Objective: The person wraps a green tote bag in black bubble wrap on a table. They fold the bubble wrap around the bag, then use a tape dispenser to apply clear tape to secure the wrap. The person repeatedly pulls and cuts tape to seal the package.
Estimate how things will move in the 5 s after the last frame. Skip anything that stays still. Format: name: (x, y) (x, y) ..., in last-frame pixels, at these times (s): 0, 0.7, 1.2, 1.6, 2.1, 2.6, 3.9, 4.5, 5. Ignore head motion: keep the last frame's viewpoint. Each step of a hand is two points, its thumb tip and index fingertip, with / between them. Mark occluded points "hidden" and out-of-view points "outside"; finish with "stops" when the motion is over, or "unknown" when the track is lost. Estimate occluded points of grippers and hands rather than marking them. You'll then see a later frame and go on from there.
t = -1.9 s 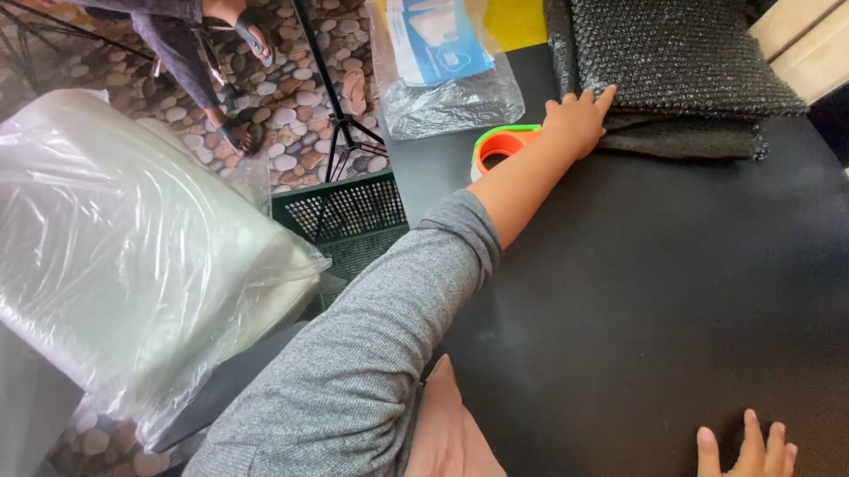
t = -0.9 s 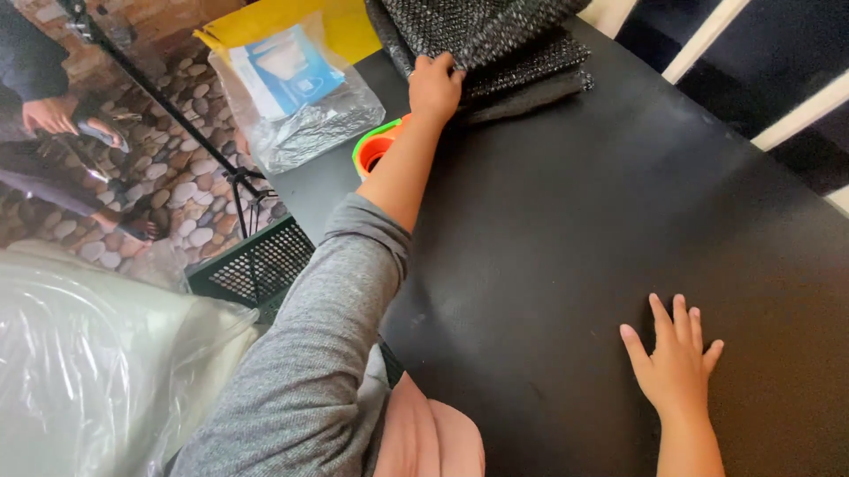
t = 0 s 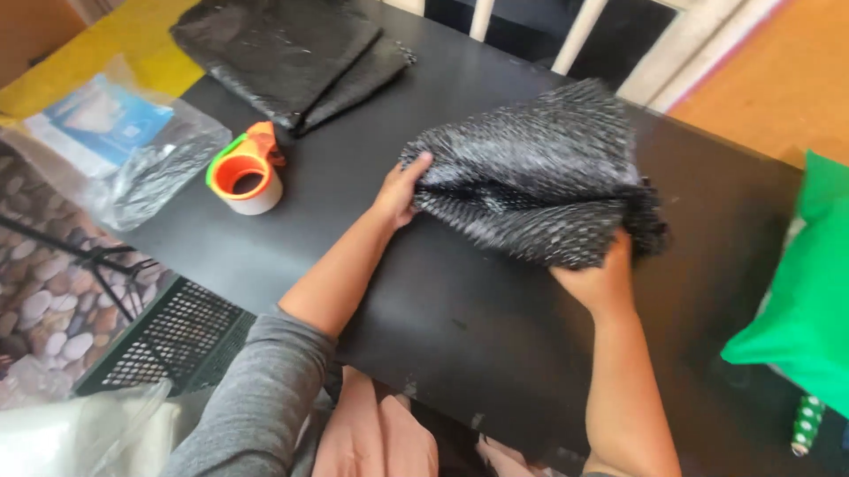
black bubble wrap sheet: (531, 179) (495, 196) (491, 181) (497, 182) (493, 173) (485, 174) (496, 195) (567, 218) (639, 250)
left hand: (432, 151)/(428, 156) (390, 140)/(422, 150) (385, 142)/(386, 127) (418, 142)/(381, 140) (436, 200)/(397, 144) (431, 199)/(398, 146) (413, 163)/(403, 149) (386, 172)/(355, 133) (494, 275)/(509, 228)
right hand: (552, 251)/(568, 235) (516, 336)/(519, 289) (615, 214)/(575, 216) (514, 265)/(549, 234) (523, 249)/(550, 236) (605, 248)/(604, 220) (598, 242)/(606, 224) (770, 267)/(783, 240) (848, 377)/outside

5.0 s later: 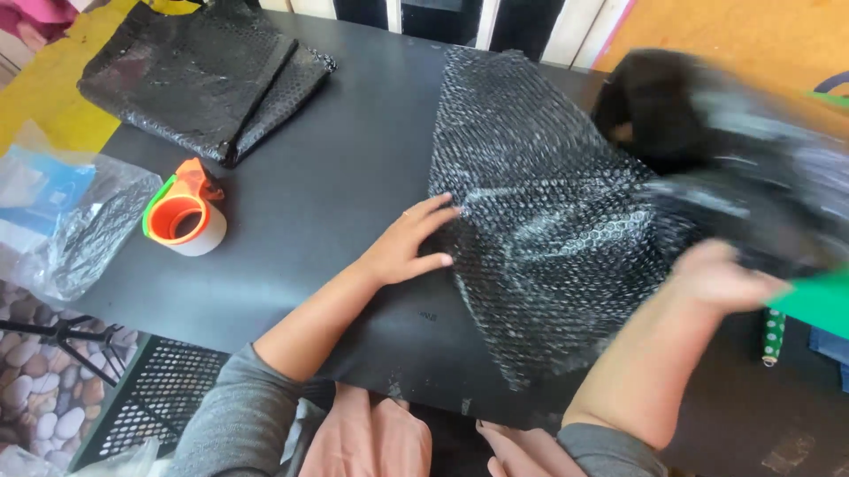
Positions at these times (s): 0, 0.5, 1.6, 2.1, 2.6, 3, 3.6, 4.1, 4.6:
black bubble wrap sheet: (584, 205) (439, 182) (389, 114) (388, 175) (392, 167) (413, 153) (378, 148) (387, 153) (404, 161)
left hand: (451, 260)/(458, 211) (307, 198)/(295, 189) (69, 54)/(120, 49) (87, 106)/(115, 98) (303, 152)/(310, 81) (184, 32)/(184, 33) (348, 178)/(347, 112) (369, 144)/(350, 119) (447, 102)/(431, 86)
right hand: (795, 283)/(805, 234) (407, 343)/(383, 294) (569, 296)/(553, 236) (579, 252)/(568, 235) (548, 232)/(567, 210) (659, 251)/(674, 257) (621, 249)/(642, 245) (642, 298)/(650, 282) (667, 297)/(675, 315)

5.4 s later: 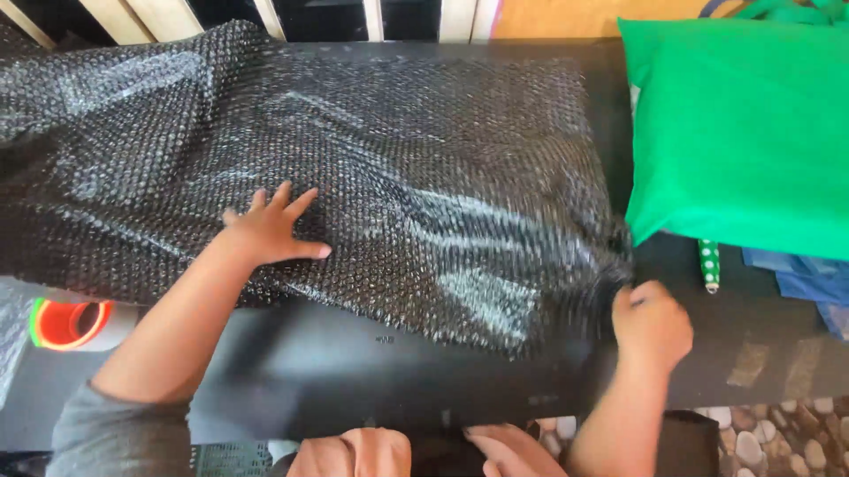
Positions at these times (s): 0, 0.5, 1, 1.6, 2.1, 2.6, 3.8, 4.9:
black bubble wrap sheet: (318, 186) (315, 233) (270, 216) (281, 249) (276, 242) (306, 222) (344, 207) (344, 207)
green tote bag: (743, 136) (743, 136) (743, 136) (743, 136) (743, 136) (743, 136) (724, 181) (463, 147)
left hand: (334, 253)/(310, 193) (222, 327)/(179, 266) outside (89, 321)/(79, 306) (341, 360)/(324, 289) (337, 342)/(317, 280) (562, 271)/(549, 228) (202, 218)/(188, 153)
right hand: (627, 294)/(634, 305) (593, 274)/(593, 229) (546, 160)/(543, 139) (577, 261)/(591, 223) (497, 208)/(522, 180) (557, 309)/(556, 261) (662, 233)/(636, 219) unknown

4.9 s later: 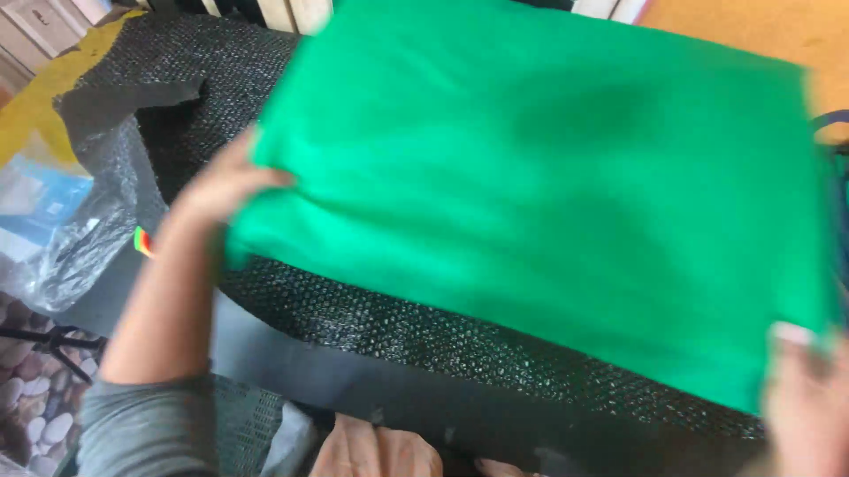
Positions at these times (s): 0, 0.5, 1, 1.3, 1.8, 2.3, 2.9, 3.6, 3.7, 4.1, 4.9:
black bubble wrap sheet: (385, 325) (445, 326) (464, 325) (514, 364) (321, 233) (258, 252) (258, 252) (258, 252) (199, 275) (304, 262) (393, 261)
green tote bag: (531, 186) (374, 165) (410, 170) (535, 213) (544, 222) (541, 216) (514, 220) (569, 220) stops
left hand: (291, 182)/(296, 127) (221, 164)/(174, 129) (266, 190)/(224, 146) (376, 251)/(343, 199) (292, 269)/(253, 239) (349, 269)/(334, 223) (318, 274)/(306, 220) (117, 250)/(54, 232) (108, 248)/(81, 238) (332, 258)/(331, 252) (327, 274)/(344, 251)

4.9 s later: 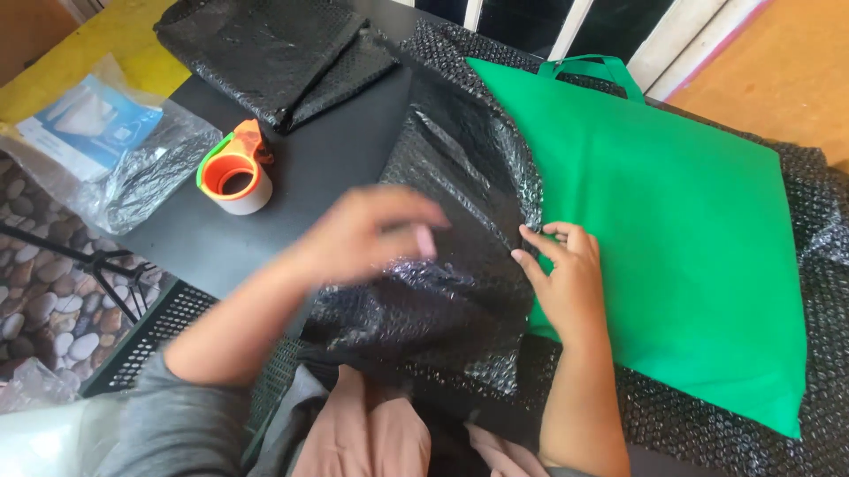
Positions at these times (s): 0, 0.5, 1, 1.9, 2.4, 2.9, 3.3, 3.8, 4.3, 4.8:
black bubble wrap sheet: (464, 245) (464, 204) (496, 181) (502, 159) (503, 180) (542, 223) (492, 225) (505, 358) (484, 360) (487, 207)
green tote bag: (643, 232) (643, 232) (643, 232) (643, 232) (643, 232) (691, 236) (655, 237) (486, 75) stops
left hand: (428, 247)/(441, 227) (440, 22)/(424, 28) outside/(492, 26) outside/(430, 4) outside (434, 207)/(407, 141) (416, 205)/(400, 140) (347, 204)/(341, 136) (374, 232)/(395, 171) (380, 208)/(393, 171)
right hand: (517, 254)/(523, 230) (487, 289)/(523, 228) (494, 278)/(531, 226) (495, 281)/(526, 233) (521, 262)/(535, 229) (742, 311)/(792, 293) (758, 320)/(758, 319) (748, 334)/(755, 319) outside (463, 233)/(466, 207)

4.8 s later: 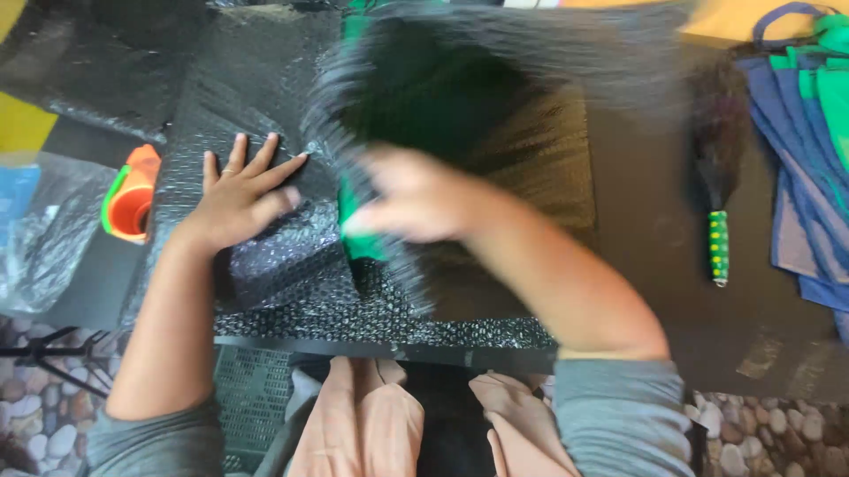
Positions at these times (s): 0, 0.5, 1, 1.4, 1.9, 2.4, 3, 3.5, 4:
black bubble wrap sheet: (398, 166) (379, 180) (377, 185) (371, 195) (380, 180) (378, 163) (364, 152) (382, 168) (380, 173)
left hand: (300, 200)/(303, 159) (329, 174)/(310, 163) (298, 184)/(287, 163) (288, 190)/(299, 168) (296, 191)/(288, 176) (308, 193)/(302, 177) (298, 174)/(310, 154) (299, 182)/(302, 148) (281, 170)/(301, 195)
right hand: (385, 198)/(381, 172) (326, 291)/(284, 257) (405, 331)/(378, 290) (536, 282)/(578, 235) (633, 131)/(641, 119) outside/(576, 13) outside (362, 20)/(376, 23) (320, 63)/(345, 37)

